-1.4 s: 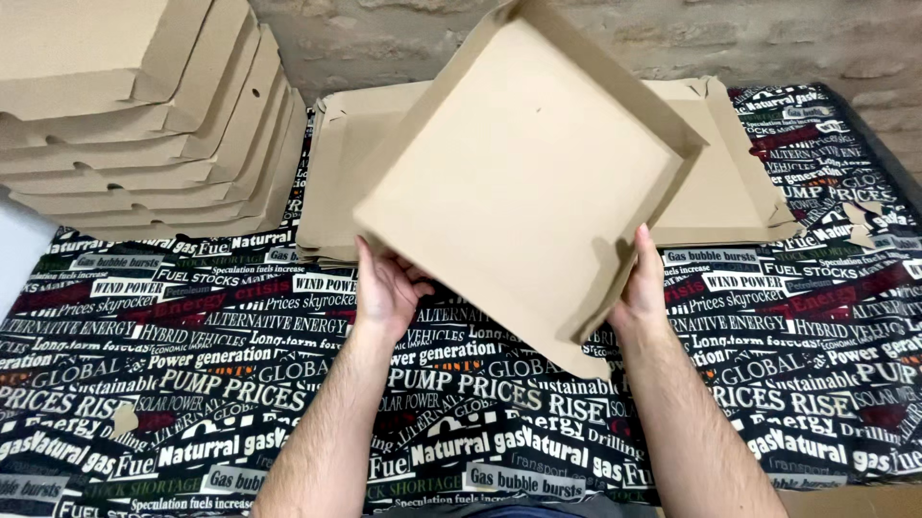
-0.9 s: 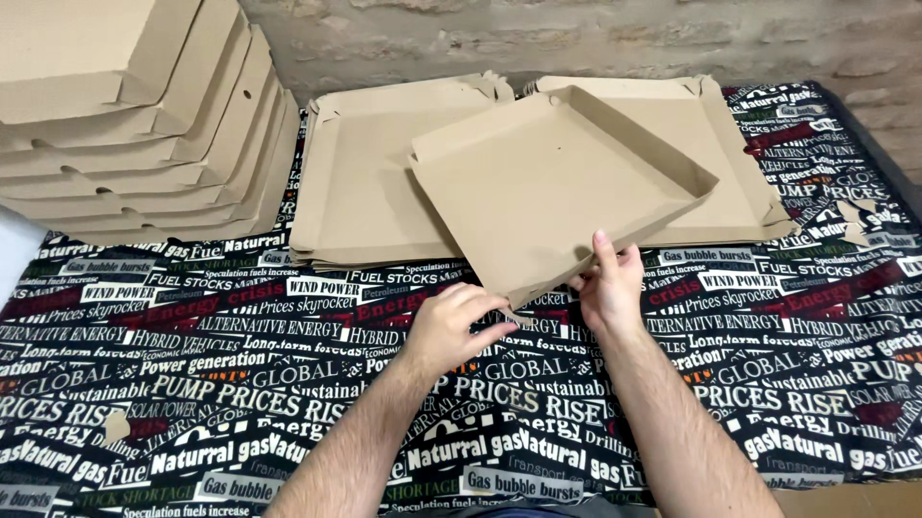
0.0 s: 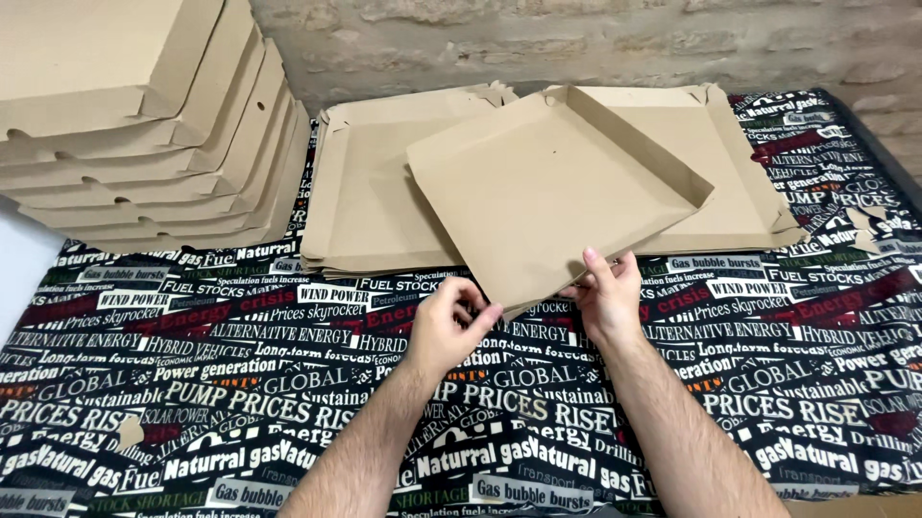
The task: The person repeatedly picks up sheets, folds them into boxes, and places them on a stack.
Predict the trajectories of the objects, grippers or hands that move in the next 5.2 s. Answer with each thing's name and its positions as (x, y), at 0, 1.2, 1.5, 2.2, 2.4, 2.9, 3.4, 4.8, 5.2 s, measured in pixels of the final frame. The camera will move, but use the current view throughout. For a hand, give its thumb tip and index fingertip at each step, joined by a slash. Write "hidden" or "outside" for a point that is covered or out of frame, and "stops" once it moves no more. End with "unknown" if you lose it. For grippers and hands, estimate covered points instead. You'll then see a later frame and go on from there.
folded cardboard box base: (555, 194) (471, 217) (472, 223) (427, 222) stops
cardboard box lid: (713, 161) (713, 161) (713, 161) (713, 161) (713, 161) (683, 174) (679, 169) (713, 202) (784, 240)
left hand: (500, 311)/(482, 300) (524, 338)/(513, 343) (504, 313)/(494, 286) (482, 301)/(474, 293) (477, 306)/(470, 290) (484, 306)/(480, 289) (486, 305)/(481, 291) (508, 311)/(505, 300) (580, 310)/(590, 307)
right hand: (590, 252)/(600, 248) (590, 242)/(590, 232) (583, 242)/(581, 231) (632, 239)/(635, 229) (606, 253)/(612, 239) (610, 249)/(614, 249) (618, 239)/(620, 235) (623, 265)/(625, 261) (604, 281)/(602, 278)

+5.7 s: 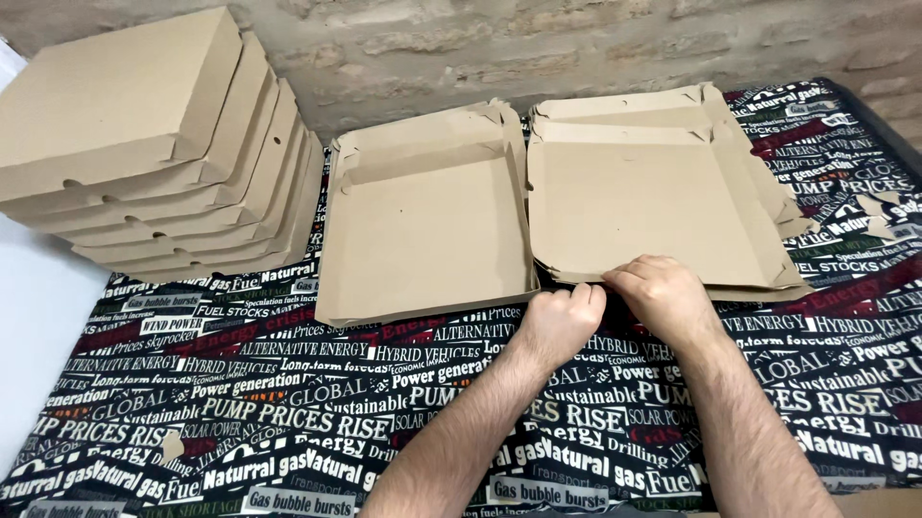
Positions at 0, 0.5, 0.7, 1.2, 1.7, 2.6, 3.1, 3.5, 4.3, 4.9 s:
cardboard box lid: (651, 207) (652, 207) (652, 206) (653, 207) (654, 208) (658, 201) (671, 197) (674, 198) (674, 201) (618, 177)
left hand: (587, 297)/(591, 301) (591, 296)/(597, 293) (590, 297)/(596, 295) (590, 298)/(596, 293) (579, 292)/(597, 283) (572, 294)/(577, 295) (576, 266)/(569, 237) (576, 263)/(574, 254) (592, 276)/(585, 248) (496, 267)/(483, 252)
right hand: (612, 279)/(612, 280) (613, 277)/(615, 279) (615, 277)/(618, 281) (617, 277)/(616, 279) (617, 279)/(614, 277) (631, 271)/(632, 270) (654, 256)/(656, 254) (653, 256)/(655, 255) (627, 267)/(627, 266) (623, 275)/(624, 272)

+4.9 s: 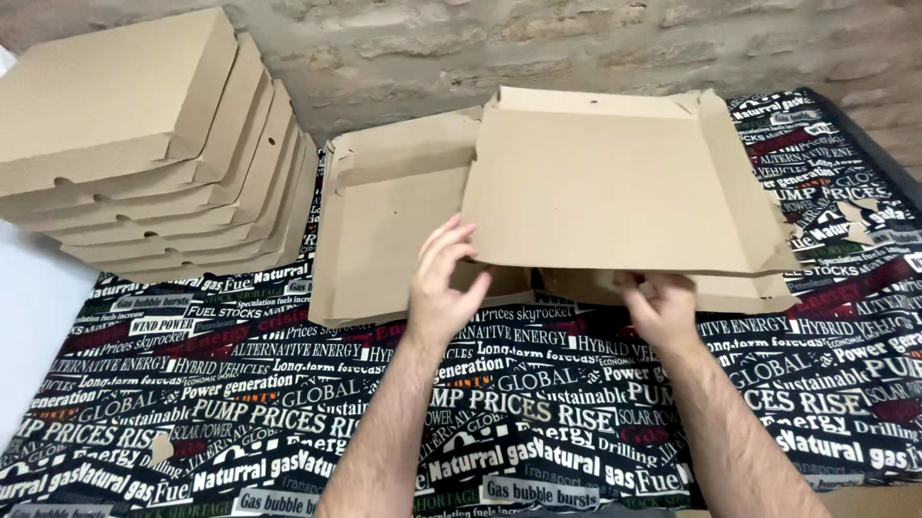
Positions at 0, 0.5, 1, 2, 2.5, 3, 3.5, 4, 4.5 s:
cardboard box lid: (612, 183) (552, 215) (558, 189) (587, 172) (565, 169) (526, 188) (536, 230) (555, 167) (564, 197)
left hand: (492, 270)/(479, 255) (420, 285)/(403, 272) (466, 282)/(437, 240) (512, 306)/(502, 307) (470, 280)/(434, 249) (403, 257)/(395, 242) (390, 261)/(394, 243) (438, 275)/(432, 273) (513, 309)/(505, 308)
right hand: (616, 279)/(617, 276) (666, 200)/(645, 211) (626, 231)/(609, 229) (614, 247)/(615, 236) (627, 248)/(624, 232) (698, 249)/(612, 211) (707, 231)/(652, 212) (617, 246)/(618, 232) (606, 245)/(612, 235)

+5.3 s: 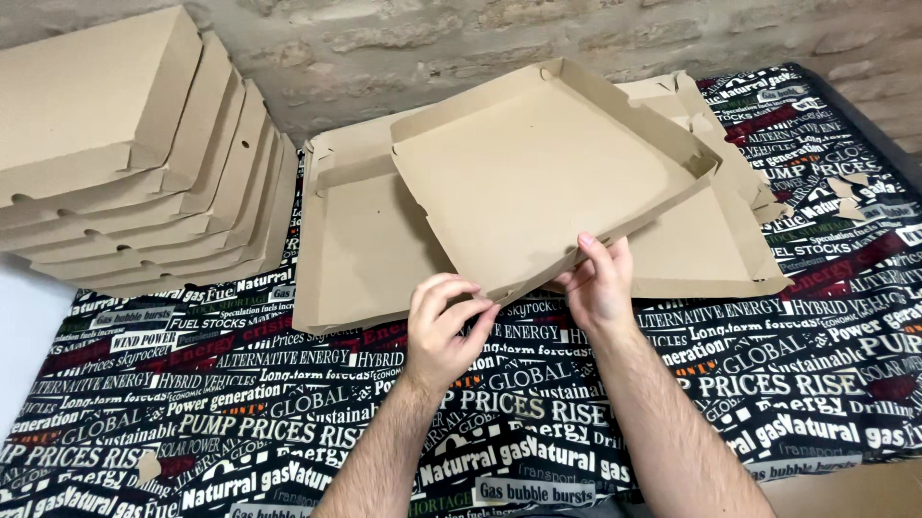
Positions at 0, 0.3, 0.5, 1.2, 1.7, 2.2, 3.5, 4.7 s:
cardboard box lid: (545, 178) (545, 173) (546, 172) (516, 164) (528, 215) (533, 203) (552, 171) (644, 129)
left hand: (495, 302)/(490, 301) (496, 301)/(490, 301) (470, 287)/(455, 274) (405, 268)/(379, 236) (367, 271)/(370, 246) (333, 260)/(358, 243) (491, 298)/(492, 293) (295, 323)/(263, 298)
right hand: (586, 238)/(594, 226) (579, 237)/(590, 226) (587, 239)/(596, 225) (721, 243)/(630, 178) (669, 211)/(637, 217) (654, 225)/(634, 228) (599, 235)/(598, 231) (691, 213)/(684, 208)

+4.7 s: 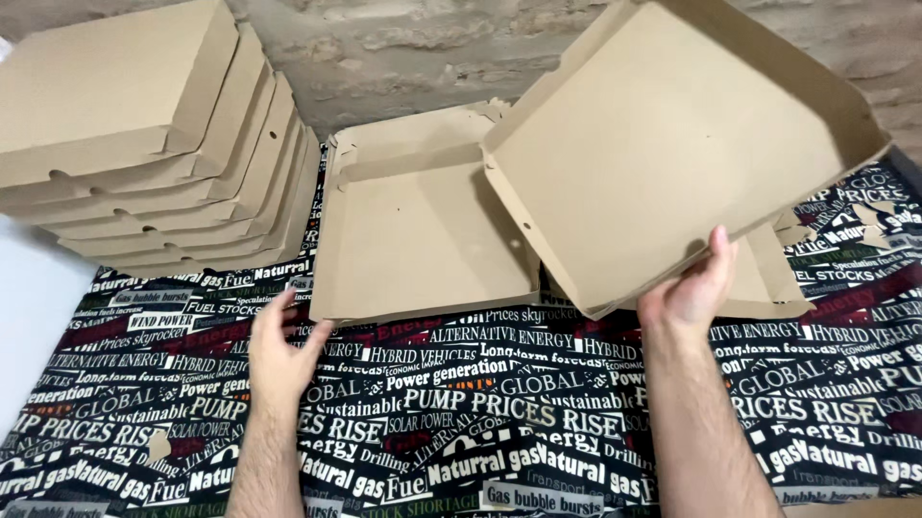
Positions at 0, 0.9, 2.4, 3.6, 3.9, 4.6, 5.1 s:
cardboard box lid: (677, 144) (529, 89) (424, 229) stops
left hand: (317, 315)/(286, 288) (355, 323)/(331, 296) (364, 331)/(347, 293) (360, 333)/(348, 297) (360, 334)/(348, 298) (361, 333)/(346, 296) (345, 312)/(338, 291)
right hand: (721, 231)/(712, 225) (554, 120)/(563, 80) (444, 332)/(427, 282) (547, 302)/(537, 261) (543, 305)/(535, 262) (538, 301)/(529, 253) (518, 307)/(532, 272)

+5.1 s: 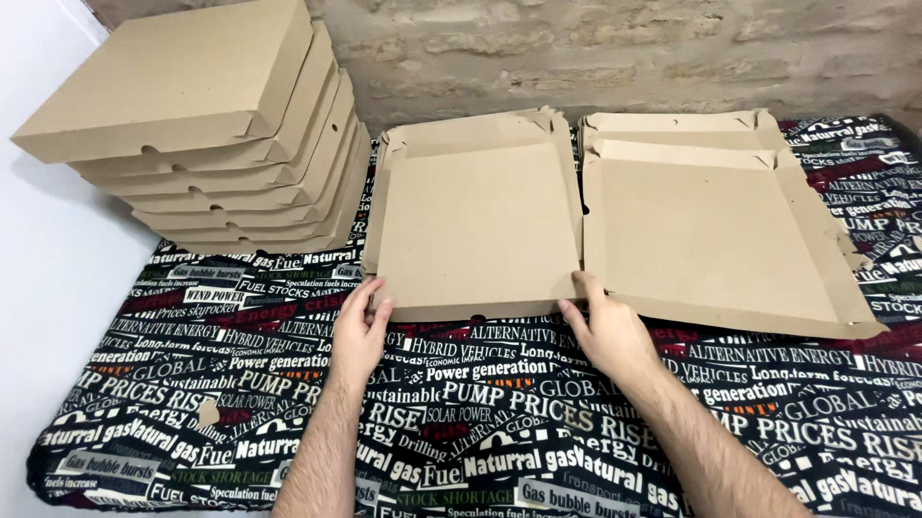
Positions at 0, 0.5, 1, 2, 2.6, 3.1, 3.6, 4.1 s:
cardboard box lid: (477, 227) (474, 231) (478, 208) (118, 56) (128, 43) (155, 40) stops
flat cardboard lid sheet: (709, 235) (709, 235) (709, 235) (709, 235) (709, 235) (709, 235) (715, 228) (723, 197)
flat cardboard base sheet: (470, 129) (470, 129) (470, 129) (470, 129) (470, 129) (470, 129) (475, 195) (488, 178)
left hand: (390, 301)/(384, 279) (373, 301)/(340, 278) (455, 285)/(428, 272) (87, 102)/(32, 145) (176, 118)/(112, 142) (499, 288)/(492, 258) (489, 270)/(493, 264) (480, 246)/(485, 242)
right hand: (561, 309)/(576, 277) (571, 305)/(581, 290) (587, 301)/(592, 304) (544, 326)/(550, 339) (527, 346)/(530, 356) (535, 340)/(542, 341) (654, 291)/(650, 294) (654, 273)/(652, 265)

